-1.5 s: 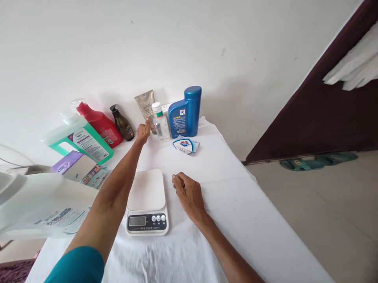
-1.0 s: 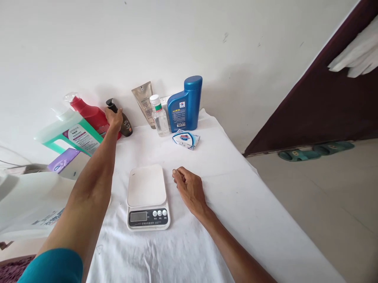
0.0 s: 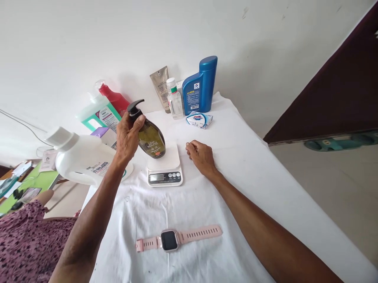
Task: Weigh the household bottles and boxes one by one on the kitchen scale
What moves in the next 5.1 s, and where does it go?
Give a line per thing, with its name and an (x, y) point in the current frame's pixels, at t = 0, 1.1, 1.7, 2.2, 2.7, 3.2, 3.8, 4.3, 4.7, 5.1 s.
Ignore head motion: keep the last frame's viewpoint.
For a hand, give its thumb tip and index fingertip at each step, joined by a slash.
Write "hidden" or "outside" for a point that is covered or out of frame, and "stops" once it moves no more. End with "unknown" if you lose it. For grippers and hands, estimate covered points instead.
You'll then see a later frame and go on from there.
dark olive pump bottle: (150, 137) (155, 139) (155, 139) (155, 139) (155, 139) (154, 138) (157, 106) (162, 103) stops
left hand: (142, 115)/(141, 120) (136, 142)/(148, 139) (135, 150)/(146, 149) (136, 150)/(146, 149) (135, 150)/(146, 149) (165, 152)/(151, 139) (165, 113)/(154, 108) (169, 111)/(159, 106) (172, 112)/(155, 105) (83, 167)/(45, 163)

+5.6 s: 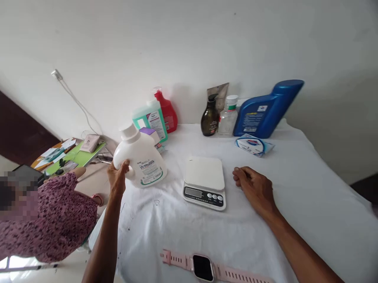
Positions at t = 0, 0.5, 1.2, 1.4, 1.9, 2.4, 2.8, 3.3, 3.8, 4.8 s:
white detergent jug: (139, 160) (144, 154) (200, 135) (199, 135) (199, 133) (199, 133) (199, 133) (199, 133) (199, 133) (208, 132)
left hand: (128, 159)/(125, 167) (138, 156)/(129, 168) (195, 135)/(178, 145) (195, 134)/(177, 147) (161, 135)/(172, 138) (171, 154)/(169, 163) (175, 158)/(171, 164) (174, 161)/(172, 164) (175, 158)/(171, 164) (201, 122)/(181, 139)
right hand: (233, 168)/(233, 177) (237, 166)/(237, 177) (239, 164)/(240, 176) (239, 165)/(238, 176) (238, 166)/(237, 175) (235, 167)/(234, 176) (234, 167)/(234, 177) (235, 168)/(234, 176) (235, 168)/(235, 176) (262, 158)/(249, 176)

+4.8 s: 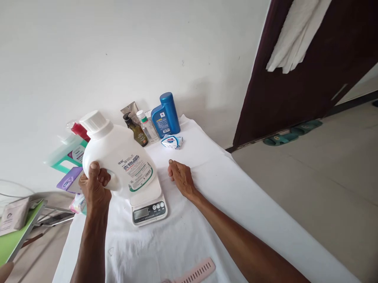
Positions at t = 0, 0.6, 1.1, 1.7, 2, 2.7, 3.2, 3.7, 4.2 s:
white detergent jug: (118, 159) (137, 129) (141, 130) stops
purple tissue pack: (71, 180) (71, 180) (71, 180) (71, 180) (71, 180) (79, 181) (134, 184) stops
left hand: (96, 158)/(95, 176) (115, 122)/(116, 137) (119, 124)/(123, 138) (119, 141)/(119, 144) (83, 186)/(59, 190) (83, 185)/(58, 182) (139, 197)/(116, 176) (122, 203)/(114, 180) (102, 190)/(115, 188)
right hand: (169, 158)/(171, 175) (168, 158)/(170, 174) (168, 158)/(170, 174) (164, 162)/(169, 176) (163, 165)/(168, 177) stops

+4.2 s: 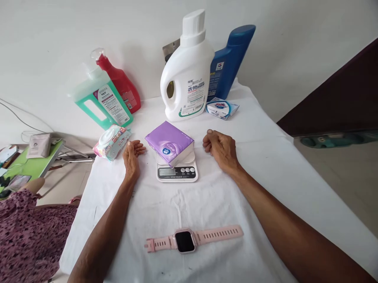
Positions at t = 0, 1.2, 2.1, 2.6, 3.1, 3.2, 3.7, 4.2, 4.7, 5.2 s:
purple tissue pack: (169, 143) (160, 143) (228, 97) stops
pink and blue wet wipes pack: (112, 142) (112, 142) (112, 142) (112, 142) (112, 142) (112, 142) (112, 150) (142, 123) (166, 145) (170, 142)
left hand: (128, 140)/(139, 143) (133, 140)/(144, 145) (140, 139)/(148, 146) (142, 141)/(148, 147) (145, 147)/(145, 153) (146, 148)/(144, 154) (148, 148)/(147, 153) (147, 147)/(151, 150) stops
right hand: (206, 127)/(204, 144) (154, 159)/(167, 125) (219, 104)/(242, 82) (233, 88)/(250, 78) (126, 146)/(106, 139) (123, 150)/(101, 144) (117, 153)/(109, 145) (138, 137)/(133, 116) (163, 150)/(158, 140) (182, 116)/(185, 115)

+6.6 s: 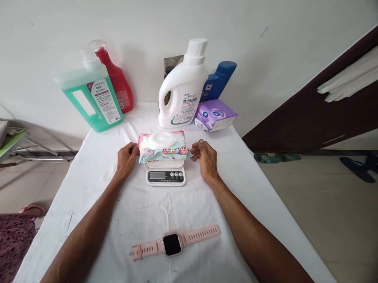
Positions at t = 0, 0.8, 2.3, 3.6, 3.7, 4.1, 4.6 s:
pink and blue wet wipes pack: (164, 146) (159, 146) (204, 130) stops
jug of green liquid: (93, 96) (93, 96) (93, 96) (89, 121) (104, 106) (169, 106) (167, 112)
left hand: (138, 147)/(141, 150) (136, 138)/(140, 153) (90, 116)/(74, 118) (56, 122)/(59, 160) (64, 110)/(72, 150) (164, 103)/(136, 133) (167, 109)/(139, 133)
right hand: (200, 137)/(193, 148) (164, 162)/(163, 124) (186, 141)/(187, 138) (199, 144)/(193, 153) (200, 143)/(193, 152) (206, 140)/(195, 152) (207, 140)/(194, 152)

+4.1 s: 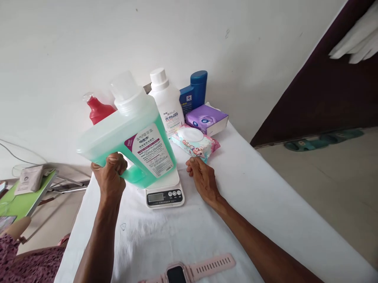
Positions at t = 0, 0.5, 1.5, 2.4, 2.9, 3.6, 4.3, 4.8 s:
jug of green liquid: (135, 141) (139, 144) (136, 147) (136, 147) (135, 146) (225, 147) (222, 139) (228, 137)
left hand: (117, 149)/(113, 171) (127, 149)/(119, 168) (124, 169)/(127, 180) (103, 165)/(120, 163) (130, 150)/(119, 170) (224, 148)/(194, 165) (226, 139)/(202, 155) (105, 119)/(94, 122)
right hand: (191, 156)/(187, 168) (192, 157)/(187, 168) (183, 161)/(184, 172) (187, 160)/(185, 172) (223, 204)/(219, 225) (220, 225)/(237, 248) (203, 205)/(216, 225) (182, 201)/(190, 213)

